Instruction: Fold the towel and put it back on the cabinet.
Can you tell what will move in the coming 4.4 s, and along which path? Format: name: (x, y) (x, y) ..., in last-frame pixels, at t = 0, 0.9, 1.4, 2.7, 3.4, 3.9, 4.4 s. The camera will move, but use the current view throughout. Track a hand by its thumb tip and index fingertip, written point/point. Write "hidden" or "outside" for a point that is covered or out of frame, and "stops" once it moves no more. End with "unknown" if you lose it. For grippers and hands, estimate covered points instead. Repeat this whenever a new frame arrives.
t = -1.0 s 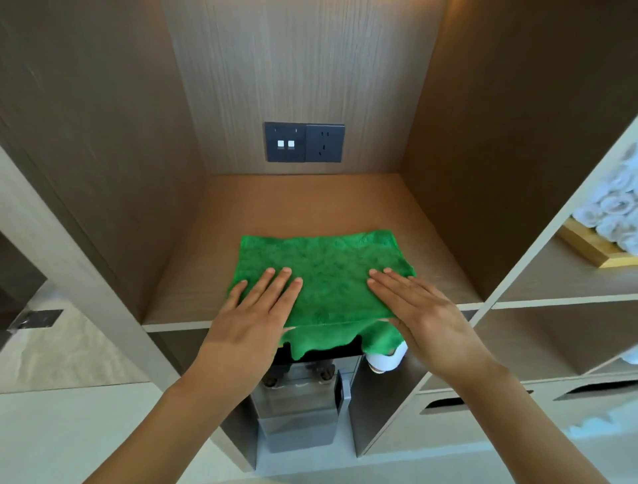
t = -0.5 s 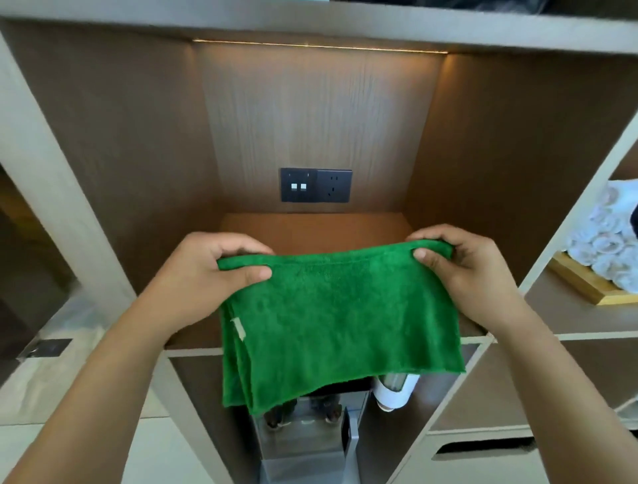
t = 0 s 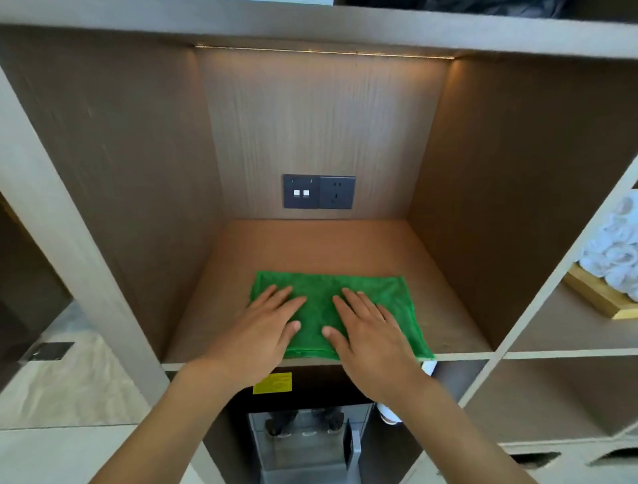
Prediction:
green towel: (334, 309) (338, 325) (347, 336) (348, 329) (342, 299) (348, 275) (367, 253)
left hand: (300, 315)/(306, 287) (317, 320)/(321, 289) (334, 354)/(336, 319) (315, 303)/(318, 282) (312, 334)/(325, 320) (328, 310)/(338, 296) (333, 286)/(351, 267)
right hand: (326, 324)/(335, 293) (337, 326)/(345, 288) (371, 346)/(359, 312) (384, 298)/(376, 286) (336, 338)/(326, 303) (375, 297)/(357, 268) (365, 289)/(366, 257)

